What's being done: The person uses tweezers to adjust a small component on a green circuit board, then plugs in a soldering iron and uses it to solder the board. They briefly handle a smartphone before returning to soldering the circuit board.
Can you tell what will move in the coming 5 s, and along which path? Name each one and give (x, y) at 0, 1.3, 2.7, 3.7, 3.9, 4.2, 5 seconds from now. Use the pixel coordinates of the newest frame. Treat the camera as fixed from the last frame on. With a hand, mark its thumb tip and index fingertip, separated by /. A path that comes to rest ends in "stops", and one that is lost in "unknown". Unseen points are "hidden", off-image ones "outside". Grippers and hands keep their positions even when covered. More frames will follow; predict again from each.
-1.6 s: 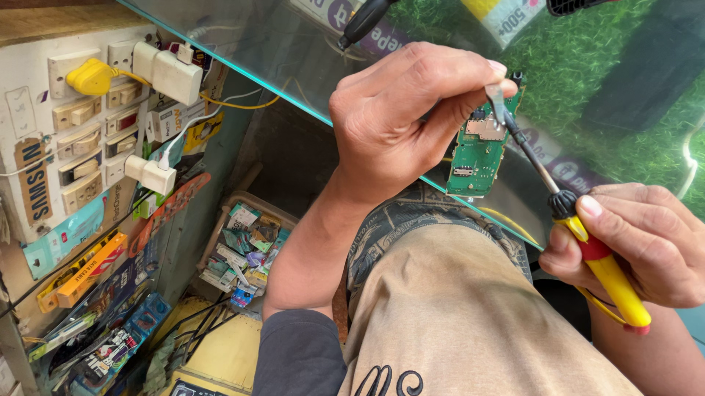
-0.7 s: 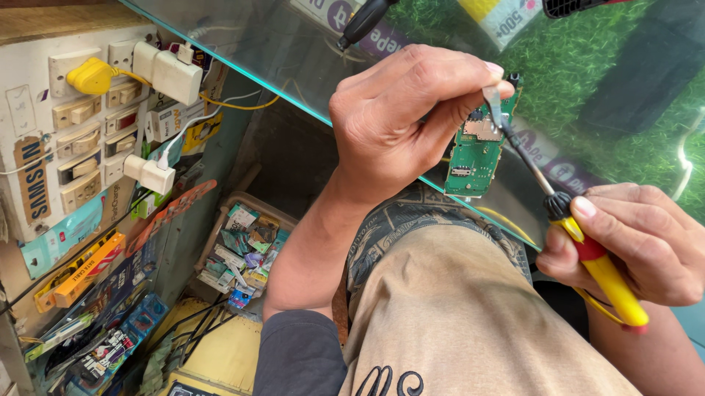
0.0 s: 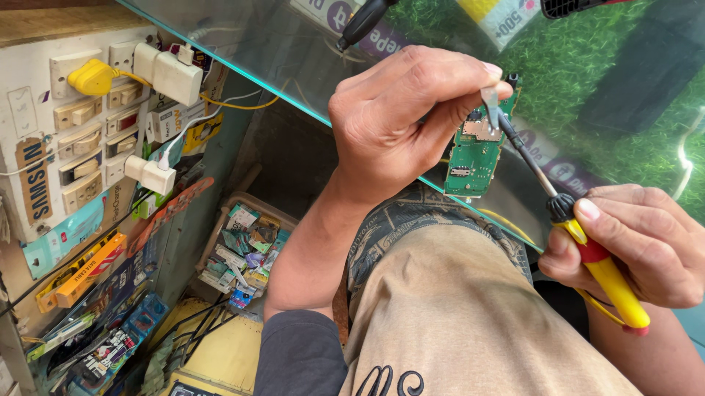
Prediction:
yellow and red soldering iron: (571, 221) (571, 219) (556, 285) (558, 316) (561, 317) (602, 290) (603, 271)
metal tweezers: (489, 96) (490, 97) (402, 207) (459, 306) (462, 307) (498, 249) (539, 196)
left hand: (492, 83)/(489, 74) (492, 85)/(489, 76) (452, 219)/(424, 193) (498, 303)/(469, 305) (501, 303)/(472, 305) (537, 244)/(509, 248) (573, 194)/(554, 193)
right hand: (553, 219)/(589, 205) (558, 215)/(591, 201) (541, 287)/(556, 306) (532, 321)/(552, 340) (535, 317)/(566, 339) (586, 301)/(635, 294) (596, 283)/(629, 279)

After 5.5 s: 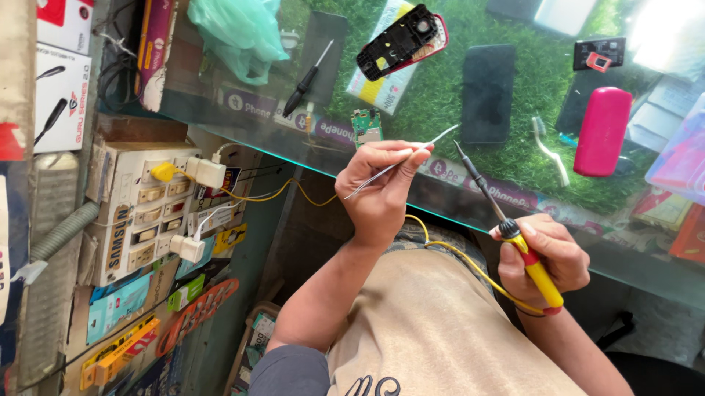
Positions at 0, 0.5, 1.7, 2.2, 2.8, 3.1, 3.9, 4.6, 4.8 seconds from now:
yellow and red soldering iron: (510, 231) (517, 228) (527, 233) (531, 240) (531, 239) (512, 241) (508, 239) (523, 236) (530, 233)
metal tweezers: (401, 163) (456, 187) stops
left hand: (419, 155)/(406, 155) (462, 182)/(466, 174) stops
right hand: (506, 239)/(528, 230) (518, 234)/(536, 226) (538, 237)/(543, 235) (538, 242)/(545, 238) (531, 244)/(544, 239) (504, 246)/(521, 240) (508, 255)/(496, 246) (519, 249)/(532, 235) (533, 241)/(545, 232)

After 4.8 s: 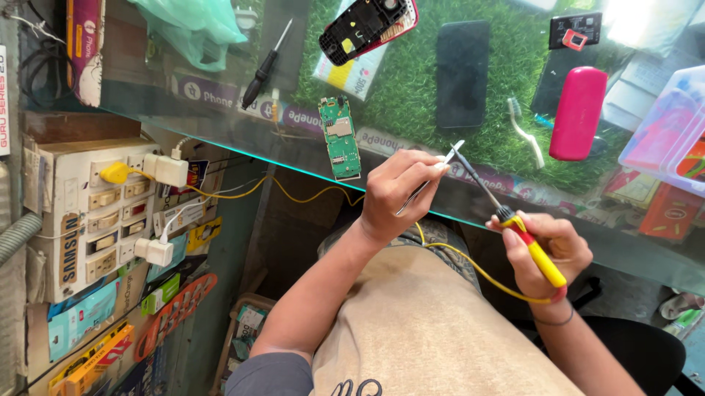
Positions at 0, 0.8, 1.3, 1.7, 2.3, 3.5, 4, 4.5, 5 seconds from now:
yellow and red soldering iron: (508, 218) (510, 213) (489, 223) (489, 221) (513, 214) (499, 226) (498, 230) (494, 225) (491, 218)
right hand: (511, 225)/(522, 216) (519, 225)/(522, 223) (485, 246)/(486, 239) (490, 247)/(486, 240) (528, 221)/(527, 221) (498, 241)/(517, 234) (496, 240)/(514, 236) (489, 240)/(504, 233) (501, 247)/(489, 237)

